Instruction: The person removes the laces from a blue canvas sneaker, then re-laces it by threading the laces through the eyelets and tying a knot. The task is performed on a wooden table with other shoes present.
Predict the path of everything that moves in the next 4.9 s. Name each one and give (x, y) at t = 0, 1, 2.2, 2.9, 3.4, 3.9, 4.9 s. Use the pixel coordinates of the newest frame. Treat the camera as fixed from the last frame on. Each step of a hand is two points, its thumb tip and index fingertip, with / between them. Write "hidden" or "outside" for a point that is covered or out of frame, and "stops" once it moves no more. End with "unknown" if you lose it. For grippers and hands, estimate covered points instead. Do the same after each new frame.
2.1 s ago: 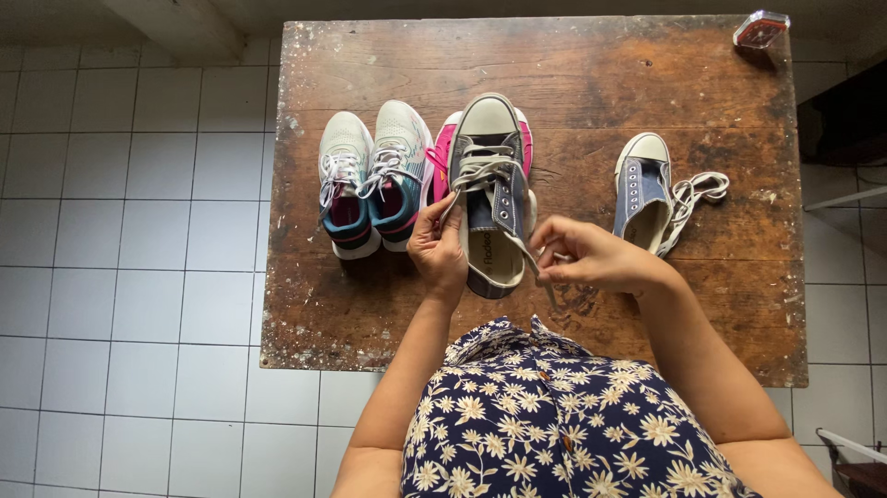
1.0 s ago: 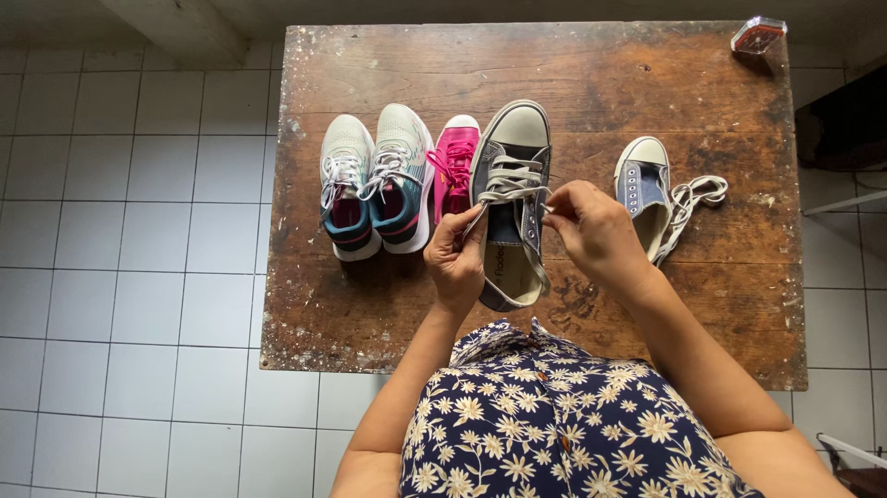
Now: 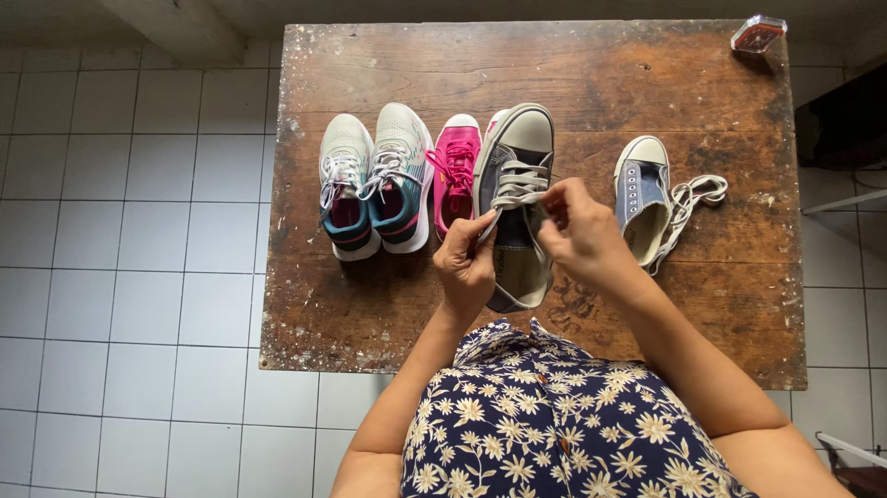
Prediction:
blue canvas sneaker: (516, 206) (509, 216) (512, 215) (513, 209) (521, 210) (536, 225) (533, 225)
white shoelace: (520, 187) (531, 202) (522, 196) (527, 202) (530, 189) (539, 192) (539, 193)
right hand: (539, 222)/(546, 204) (777, 130)/(788, 124) (538, 243)/(548, 238) (627, 237)/(640, 250) (551, 218)/(559, 193) (550, 232)/(529, 204) (526, 225)/(535, 222)

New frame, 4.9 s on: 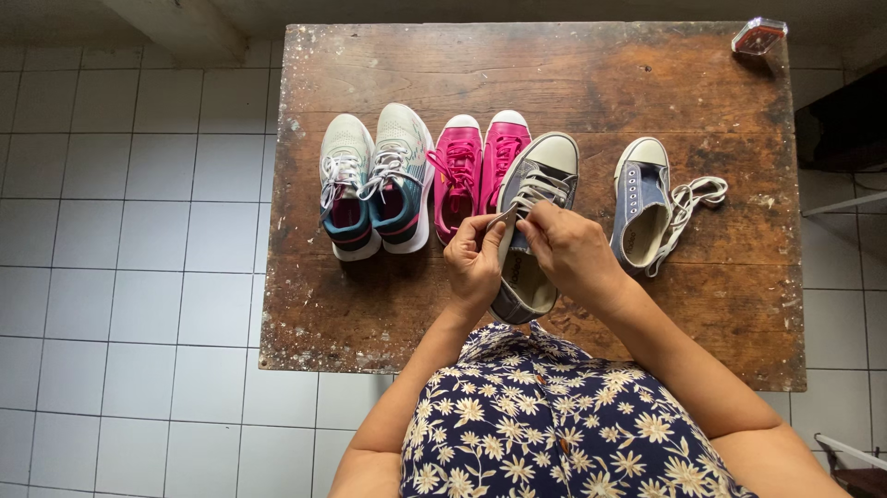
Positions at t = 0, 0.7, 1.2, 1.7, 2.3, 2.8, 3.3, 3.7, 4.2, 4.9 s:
blue canvas sneaker: (534, 225) (533, 219) (541, 225) (524, 225) (516, 215) (522, 208) (513, 210) (508, 208) (514, 209) (521, 212)
white shoelace: (539, 194) (540, 190) (539, 216) (537, 203) (523, 192) (521, 186) (519, 192) (512, 187) (518, 190) (527, 194)
left hand: (501, 222)/(502, 218) (513, 232)/(510, 224) (518, 240)/(518, 234) (503, 232)/(499, 228) (498, 227)/(494, 222) (519, 249)/(500, 217) (497, 234)/(491, 224) (483, 230)/(478, 221) (490, 235)/(484, 226) (504, 243)/(500, 232)
right hand: (527, 226)/(535, 223) (526, 225)/(527, 212) (541, 196)/(539, 200) outside (527, 238)/(545, 224) (548, 214)/(545, 210) (554, 243)/(546, 227) (571, 241)/(548, 208) (546, 232)/(549, 226) (538, 234)/(546, 232)

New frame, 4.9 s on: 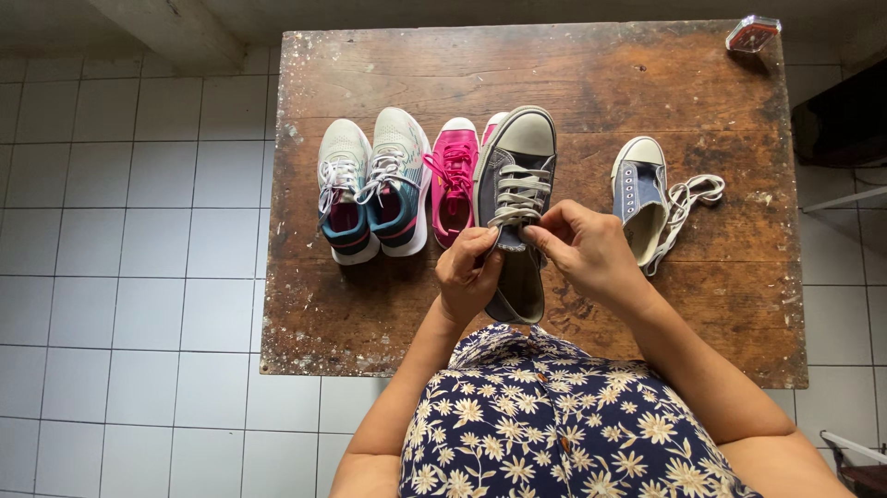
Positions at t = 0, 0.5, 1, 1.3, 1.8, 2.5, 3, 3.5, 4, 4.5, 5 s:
blue canvas sneaker: (516, 213) (512, 213) (506, 212) (518, 226) (515, 251) (526, 230) (528, 231) (531, 232) (533, 238) (521, 223) (492, 209)
white shoelace: (521, 195) (519, 195) (509, 194) (517, 203) (523, 219) (537, 195) (542, 192) (533, 216) (542, 242) (523, 200) (497, 189)
left hand: (499, 244)/(495, 233) (492, 239)/(489, 230) (489, 236)/(487, 225) (491, 240)/(493, 226) (501, 239)/(501, 218) (498, 229)/(505, 211) (499, 230)/(505, 212) (503, 235)/(508, 216) (506, 249)/(519, 231) (489, 228)/(491, 213) (472, 220)/(470, 206)
right hand: (533, 234)/(541, 232) (549, 232)/(542, 221) (537, 230)/(539, 224) (745, 198)/(739, 188) (585, 205)/(579, 198) (518, 224)/(515, 214) (513, 225)/(514, 215) (518, 220)/(517, 203) (506, 225)/(512, 222) (552, 185)/(558, 183) (569, 249)/(548, 237)

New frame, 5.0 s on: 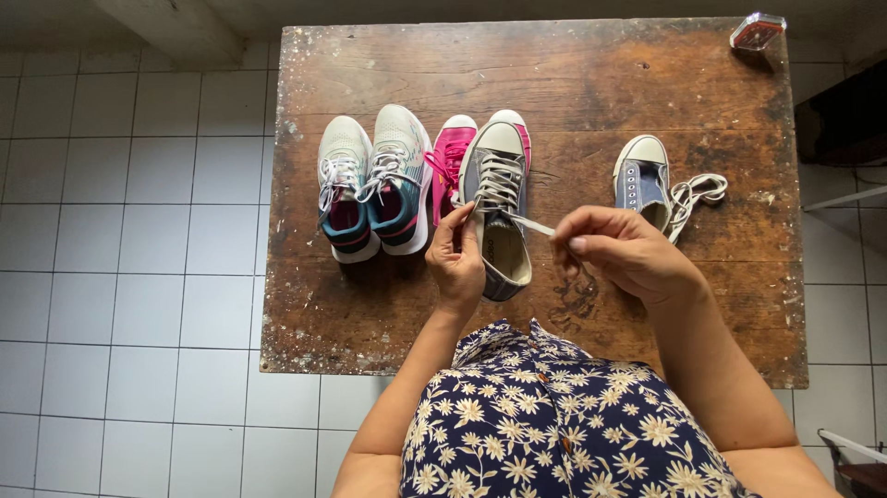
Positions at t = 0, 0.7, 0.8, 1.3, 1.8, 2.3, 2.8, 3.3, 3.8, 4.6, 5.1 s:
blue canvas sneaker: (495, 209) (502, 205) (501, 205) (504, 207) (518, 225) (512, 221) (514, 233) (513, 237) (527, 238) (544, 237) (575, 249)
white shoelace: (500, 190) (507, 187) (505, 187) (509, 184) (513, 193) (507, 191) (506, 203) (504, 204) (520, 209) (554, 226) (577, 230)
left hand: (474, 220)/(472, 205) (484, 222)/(480, 208) (483, 222)/(480, 208) (486, 222)/(483, 206) (524, 238)/(519, 227) (514, 236)/(514, 233) (511, 242)/(515, 234) (511, 240)/(515, 231) (521, 247)/(520, 228) (562, 281)/(536, 237) (547, 260)/(549, 235)
right hand: (572, 251)/(552, 238) (518, 248)/(529, 248) (513, 251)/(524, 249) (527, 235)/(537, 210) (538, 217)/(539, 208) (534, 225)/(531, 216) (534, 231)/(532, 219) (530, 233)/(528, 220) (533, 227)/(529, 224) (599, 219)/(593, 216) (632, 209)/(634, 211)

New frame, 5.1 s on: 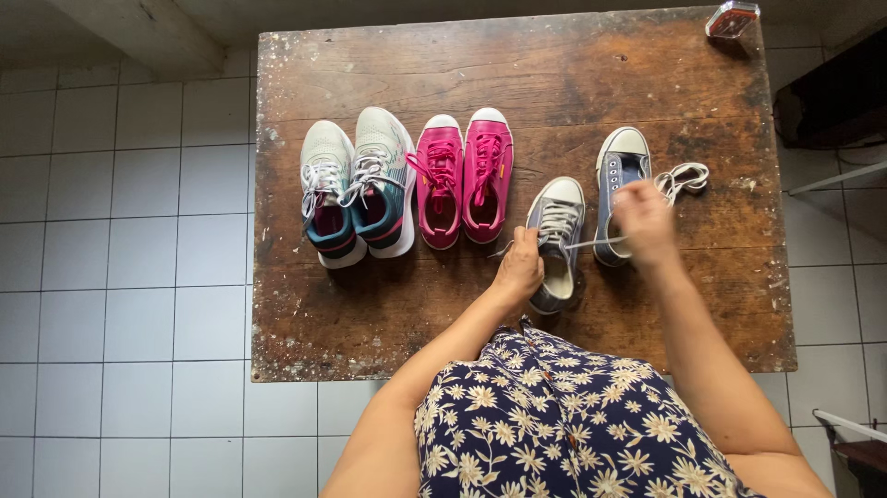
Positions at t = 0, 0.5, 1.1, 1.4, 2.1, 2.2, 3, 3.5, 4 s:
left hand: (532, 256)/(533, 232) (523, 259)/(514, 251) (533, 234)/(533, 230) (547, 203)/(554, 180) (567, 236)/(567, 236) (567, 237)/(566, 241) (526, 228)/(536, 220) (530, 250)/(526, 240) (520, 247)/(520, 246)
right hand: (611, 202)/(613, 203) (558, 262)/(574, 253) (577, 214)/(570, 212) (566, 194)/(543, 196) (560, 195)/(555, 169) (564, 191)/(553, 173) (585, 230)/(578, 223) (566, 248)/(565, 231) (578, 248)/(579, 245)

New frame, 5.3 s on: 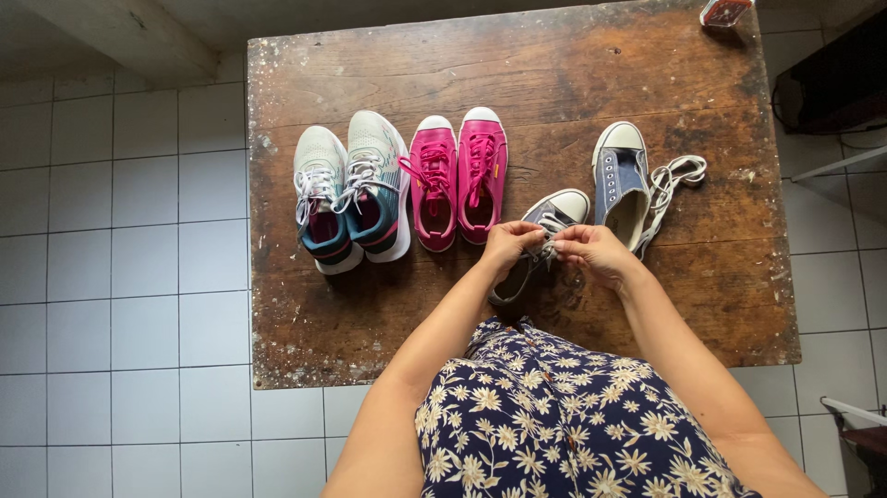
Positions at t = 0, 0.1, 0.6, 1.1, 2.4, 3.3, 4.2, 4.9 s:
blue canvas sneaker: (536, 246) (536, 247) (535, 247) (533, 247) (530, 237) (543, 232) (534, 166) (534, 166)
white shoelace: (549, 237) (548, 236) (546, 229) (542, 231) (543, 234) (549, 219) (539, 159) (539, 159)
blue canvas sneaker without a lace: (621, 188) (621, 188) (621, 188) (621, 188) (621, 188) (621, 188) (620, 191) (589, 159)
left hand: (541, 232)/(543, 230) (540, 231)/(543, 228) (543, 244)/(547, 238) (539, 235)/(536, 236) (534, 257)/(535, 250) (509, 264)/(507, 259) (533, 255)/(519, 231) (559, 221)/(572, 206)
right hand: (559, 243)/(556, 241) (561, 235)/(559, 233) (543, 230)/(547, 227) (546, 239)/(545, 236) (536, 237)/(530, 237) (538, 260)/(570, 224) (634, 201)/(654, 164) (630, 173)/(634, 142)

